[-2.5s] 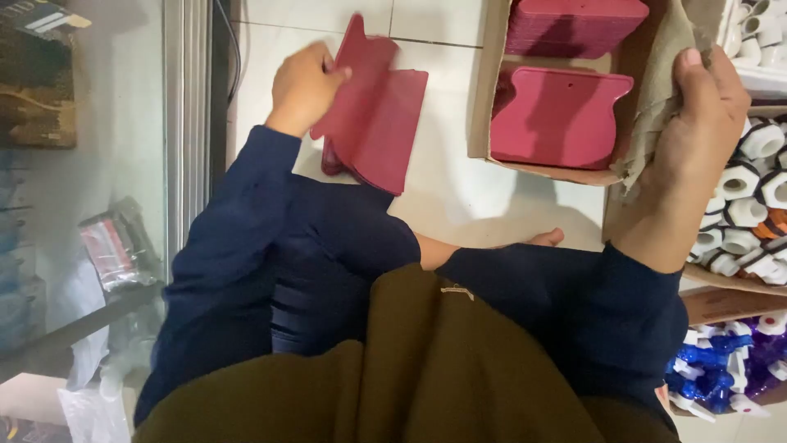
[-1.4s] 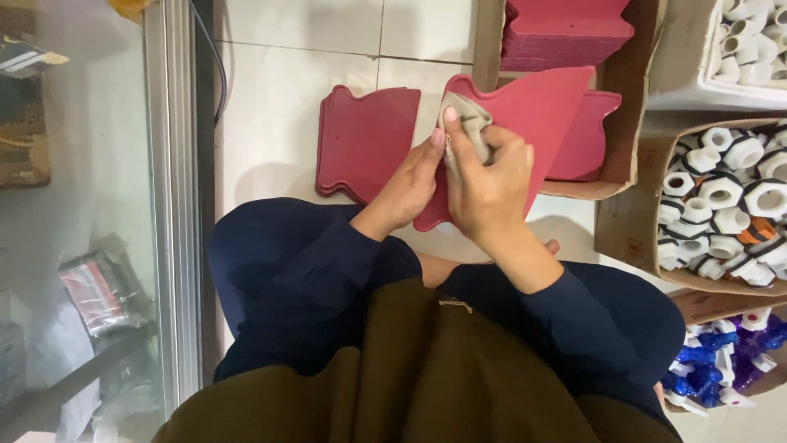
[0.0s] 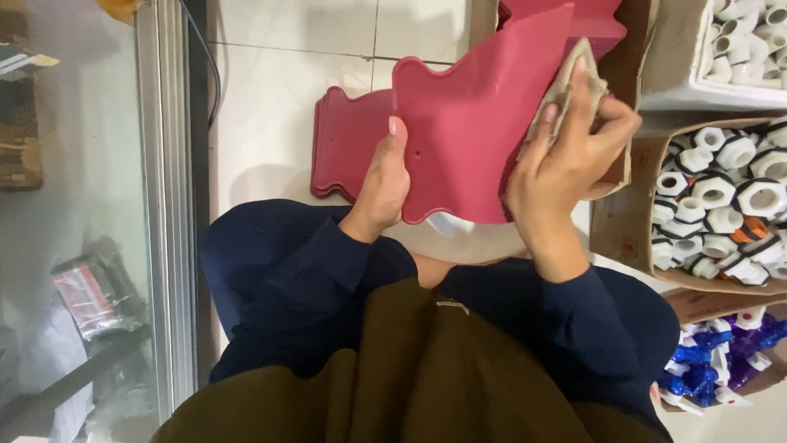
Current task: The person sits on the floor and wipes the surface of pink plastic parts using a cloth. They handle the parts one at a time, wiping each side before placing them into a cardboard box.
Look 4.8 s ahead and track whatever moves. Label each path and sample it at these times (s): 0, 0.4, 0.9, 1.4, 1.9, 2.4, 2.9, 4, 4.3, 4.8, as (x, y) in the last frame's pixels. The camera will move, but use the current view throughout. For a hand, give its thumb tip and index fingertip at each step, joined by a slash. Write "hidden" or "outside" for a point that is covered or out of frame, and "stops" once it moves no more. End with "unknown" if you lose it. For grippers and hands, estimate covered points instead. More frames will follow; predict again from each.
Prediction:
beige cloth: (571, 89) (542, 87) (451, 129) (452, 134) (500, 109) (585, 145) (480, 214) (560, 83) (560, 82) (535, 91)
pink plastic plate: (473, 129) (499, 146) (482, 123) (412, 81) (436, 104) (487, 138) (450, 134) (474, 151) (483, 149) (493, 169)
left hand: (393, 117)/(437, 151) (445, 130)/(473, 135) (399, 99)/(439, 103) (317, 72)/(372, 50) (358, 73)/(407, 84) (404, 99)/(416, 141) (384, 117)/(409, 103) (421, 115)/(460, 141) (430, 122)/(470, 132) (451, 134)/(492, 135)
right hand: (564, 105)/(589, 67) (522, 116)/(538, 76) (444, 147)/(440, 121) (439, 135)/(434, 143) (490, 126)/(504, 86) (547, 123)/(548, 89) (474, 247)/(442, 204) (567, 98)/(569, 58) (557, 102)/(582, 61) (534, 106)/(547, 70)

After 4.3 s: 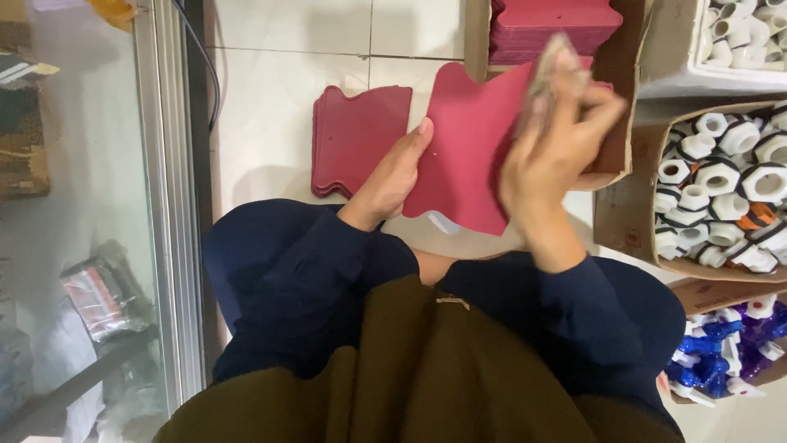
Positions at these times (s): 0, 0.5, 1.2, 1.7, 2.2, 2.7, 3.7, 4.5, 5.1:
beige cloth: (553, 76) (529, 86) (447, 128) (408, 164) (419, 145) (674, 67) (713, 82) (705, 81) (674, 76)
pink plastic plate: (480, 145) (487, 165) (472, 109) (443, 92) (396, 81) (434, 47) (566, 22) (563, 24) (557, 15)
left hand: (426, 120)/(467, 129) (446, 131)/(489, 131) (388, 104)/(416, 103) (365, 92)/(411, 88) (307, 82)/(351, 56) (425, 67)/(390, 24) (552, 46)/(561, 9) (574, 64)/(584, 13) unknown
right hand: (551, 96)/(574, 54) (529, 101)/(539, 64) (444, 122)/(438, 153) (404, 182)/(389, 157) (425, 165)/(407, 139) (711, 63)/(721, 45) (750, 75)/(775, 40) (740, 71)/(758, 35) (724, 69)/(741, 37)

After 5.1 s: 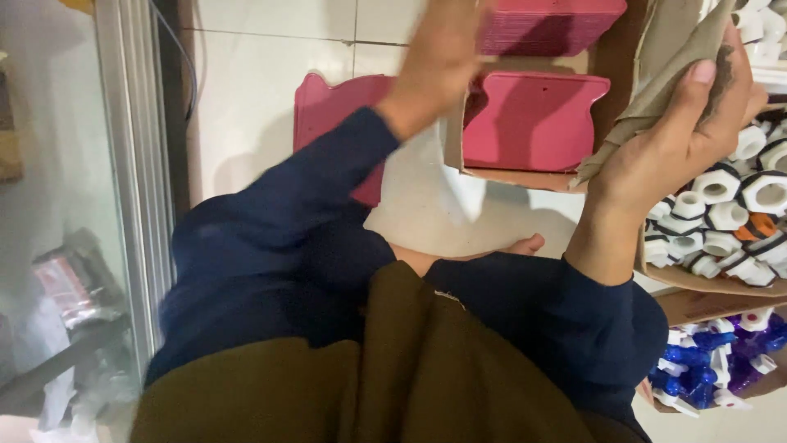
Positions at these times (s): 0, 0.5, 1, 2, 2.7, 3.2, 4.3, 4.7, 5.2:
beige cloth: (658, 74) (607, 105) (592, 99) (427, 115) (461, 91) (412, 126) (360, 172) (449, 104) (512, 71)
pink plastic plate: (334, 111) (341, 139) (320, 98) (425, 143) (408, 156) (381, 165) (254, 111) (206, 95) (324, 170)
right hand: (710, 68)/(734, 32) (644, 78)/(659, 37) (627, 76)/(620, 37) (425, 124)/(439, 119) (469, 117)/(474, 99) (425, 140)/(418, 102) (365, 193)/(346, 161) (445, 134)/(438, 94) (513, 94)/(521, 63)

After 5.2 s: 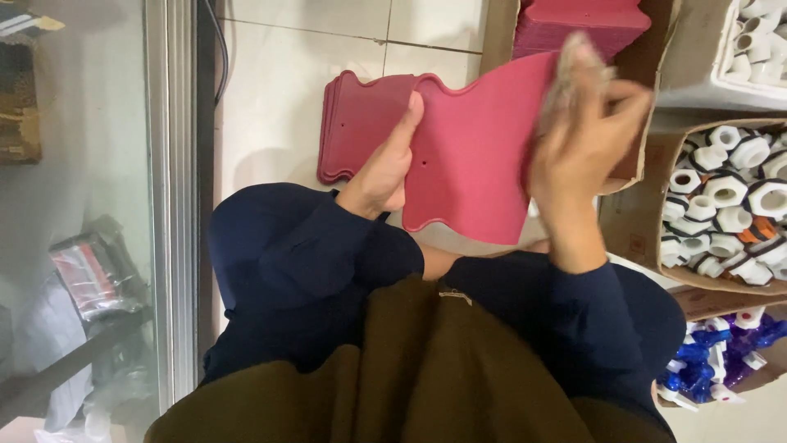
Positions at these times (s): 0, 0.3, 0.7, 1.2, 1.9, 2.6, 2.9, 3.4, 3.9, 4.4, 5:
beige cloth: (572, 76) (567, 143) (479, 211) (462, 119) (514, 90) (565, 82) (497, 105) (423, 150) (415, 161) (482, 120) (447, 141)
pink plastic plate: (480, 150) (482, 138) (461, 161) (505, 116) (487, 146) (484, 145) (514, 136) (480, 109) (440, 81) (423, 85) (487, 118)
left hand: (415, 94)/(477, 113) (402, 83)/(465, 95) (409, 92)/(430, 122) (433, 106)/(471, 104) (438, 121)/(482, 121) (426, 123)/(469, 117) (439, 128)/(458, 118) (389, 86)/(435, 143) (356, 78)/(400, 70) (346, 71)/(394, 54) (405, 99)/(437, 104)
right hand: (572, 98)/(580, 69) (543, 115)/(534, 77) (481, 232)/(457, 195) (432, 152)/(452, 106) (490, 125)/(511, 78) (553, 106)/(590, 50) (487, 131)/(505, 90) (416, 176)/(410, 142) (413, 180)/(409, 149) (481, 135)/(484, 98) (436, 165)/(434, 147)

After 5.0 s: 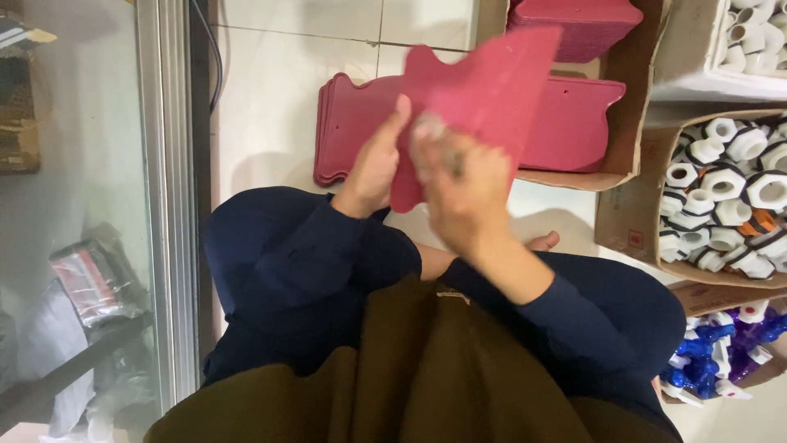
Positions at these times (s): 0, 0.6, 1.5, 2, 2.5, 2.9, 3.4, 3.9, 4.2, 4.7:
beige cloth: (439, 141) (693, 134) outside outside outside (786, 139) (743, 129) (709, 140) (715, 141) (659, 117)
pink plastic plate: (480, 117) (393, 66) (592, 85) (573, 97) (612, 80) (580, 13) stops
pink plastic plate: (353, 123) (353, 123) (353, 123) (353, 123) (353, 123) (353, 123) (353, 123) (377, 143) (381, 139) (401, 111)
left hand: (397, 101)/(430, 105) (367, 93)/(365, 67) (516, 72)/(579, 84) (540, 80)/(527, 50) (656, 56)/(649, 56) (541, 99)/(563, 73) (481, 79)/(489, 32) (347, 136)/(317, 113) (337, 126)/(316, 116) (359, 73)/(358, 57)
right hand: (429, 165)/(427, 148) (731, 91)/(705, 90) outside outside outside outside outside/(766, 88) (754, 99)/(709, 100) (759, 102)/(732, 94) (704, 75)/(670, 69)

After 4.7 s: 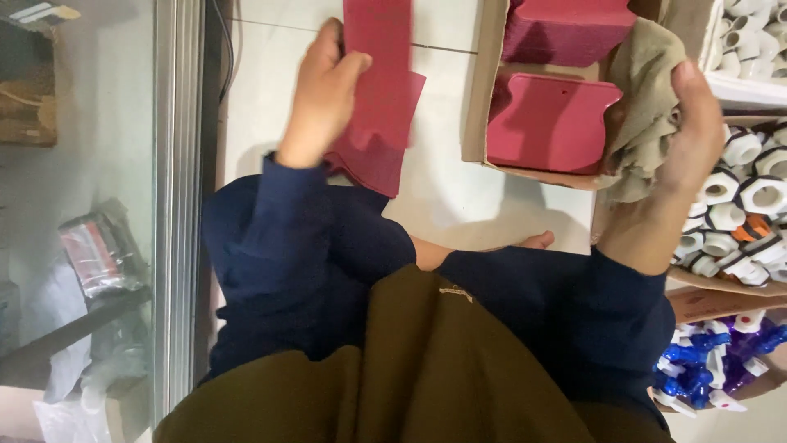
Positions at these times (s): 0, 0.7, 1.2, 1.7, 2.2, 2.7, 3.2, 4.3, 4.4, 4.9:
beige cloth: (642, 108) (514, 61) (490, 76) (595, 79) (443, 109) (429, 122) (454, 111) (563, 74) (612, 89) (519, 154)
pink plastic plate: (378, 68) (474, 117) (524, 137) (498, 139) (494, 110) (480, 104) (453, 75) (469, 117) (476, 109) (447, 126)
left hand: (359, 62)/(359, 48) (432, 101)/(443, 94) (448, 113)/(483, 105) (443, 115)/(470, 138) (426, 97)/(458, 97) (410, 81)/(461, 95) (381, 69)/(422, 73) (410, 68)/(452, 96) (405, 63)/(446, 88) (397, 61)/(411, 129)
right hand: (682, 67)/(652, 62) (505, 92)/(517, 65) (481, 101)/(490, 59) (614, 70)/(644, 27) (438, 126)/(437, 105) (425, 143)/(417, 110) (453, 134)/(450, 97) (575, 72)/(580, 66) (627, 67)/(605, 55) (503, 174)/(488, 138)

